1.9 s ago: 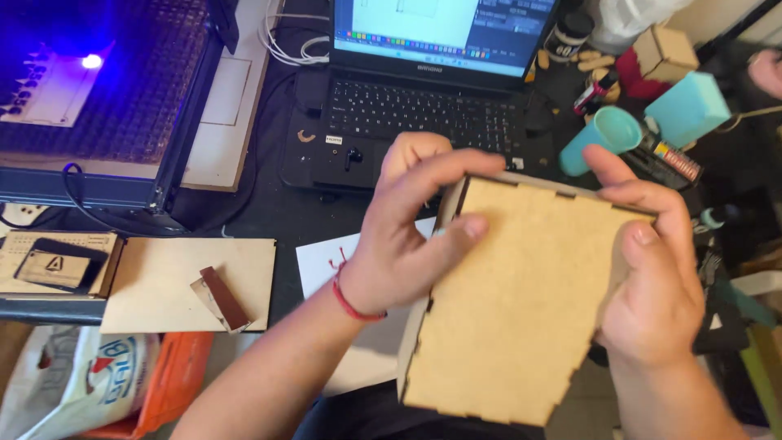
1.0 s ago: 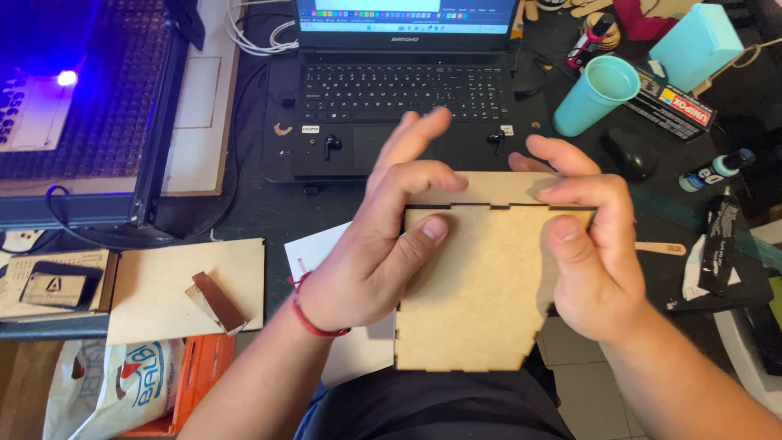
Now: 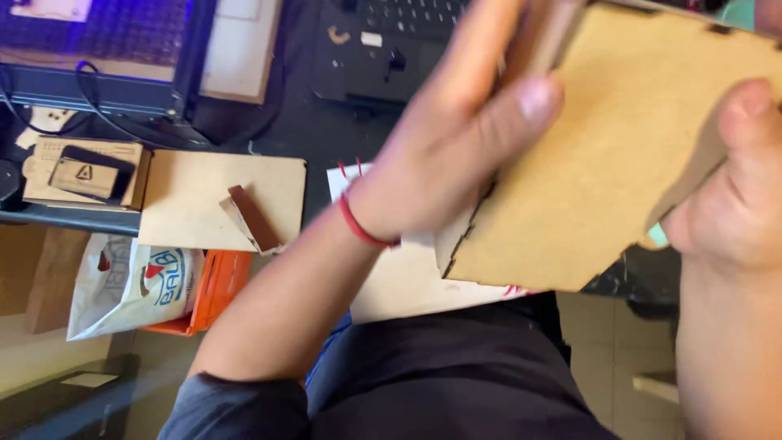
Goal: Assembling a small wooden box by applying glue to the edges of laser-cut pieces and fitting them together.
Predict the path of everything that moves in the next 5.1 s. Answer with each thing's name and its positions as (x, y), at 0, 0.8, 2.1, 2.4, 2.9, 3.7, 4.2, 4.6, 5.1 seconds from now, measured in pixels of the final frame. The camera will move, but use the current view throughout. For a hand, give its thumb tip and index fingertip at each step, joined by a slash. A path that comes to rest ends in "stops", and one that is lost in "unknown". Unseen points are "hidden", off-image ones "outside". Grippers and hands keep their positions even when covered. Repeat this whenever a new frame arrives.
laser-cut wooden box: (599, 147) (666, 116) (657, 153) (697, 171) (652, 222) (484, 192) (470, 196) (462, 192) (469, 185)
white paper sheet with red paint marks: (422, 263) (422, 263) (422, 263) (422, 263) (422, 263) (422, 263) (412, 220) (411, 224) (433, 217)
left hand: (548, 105)/outside (523, 219)/(510, 102) (568, 236)/(586, 108) (582, 248)/(630, 130) (480, 222)/(513, 181) (397, 224)/(403, 186) (348, 277)/(333, 298) (358, 259)/(326, 290) (403, 261)/(372, 183)
right hand: (756, 95)/outside outside (760, 201)/outside outside (691, 297)/(705, 305) (437, 270)/(417, 259) (468, 270)/(468, 251) (481, 243)/(485, 242) (533, 178)/(536, 159)

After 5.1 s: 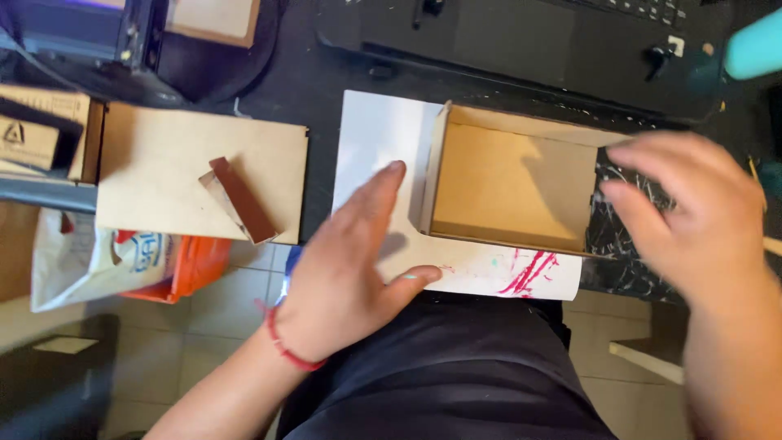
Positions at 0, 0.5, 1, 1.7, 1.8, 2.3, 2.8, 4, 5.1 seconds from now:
left hand: (432, 274)/(400, 176) (452, 249)/(425, 153) (459, 259)/(431, 147) (454, 255)/(434, 136) (453, 255)/(435, 139) (441, 239)/(433, 211) (439, 245)/(421, 173) (479, 253)/(427, 155) (472, 255)/(443, 144)
right hand: (599, 181)/(604, 157) (472, 115)/(477, 125) (474, 121)/(492, 126) (471, 127)/(481, 128) (474, 129)/(483, 129) (491, 130)/(492, 132) (475, 123)/(471, 118) (540, 131)/(555, 145) (500, 127)/(497, 138)

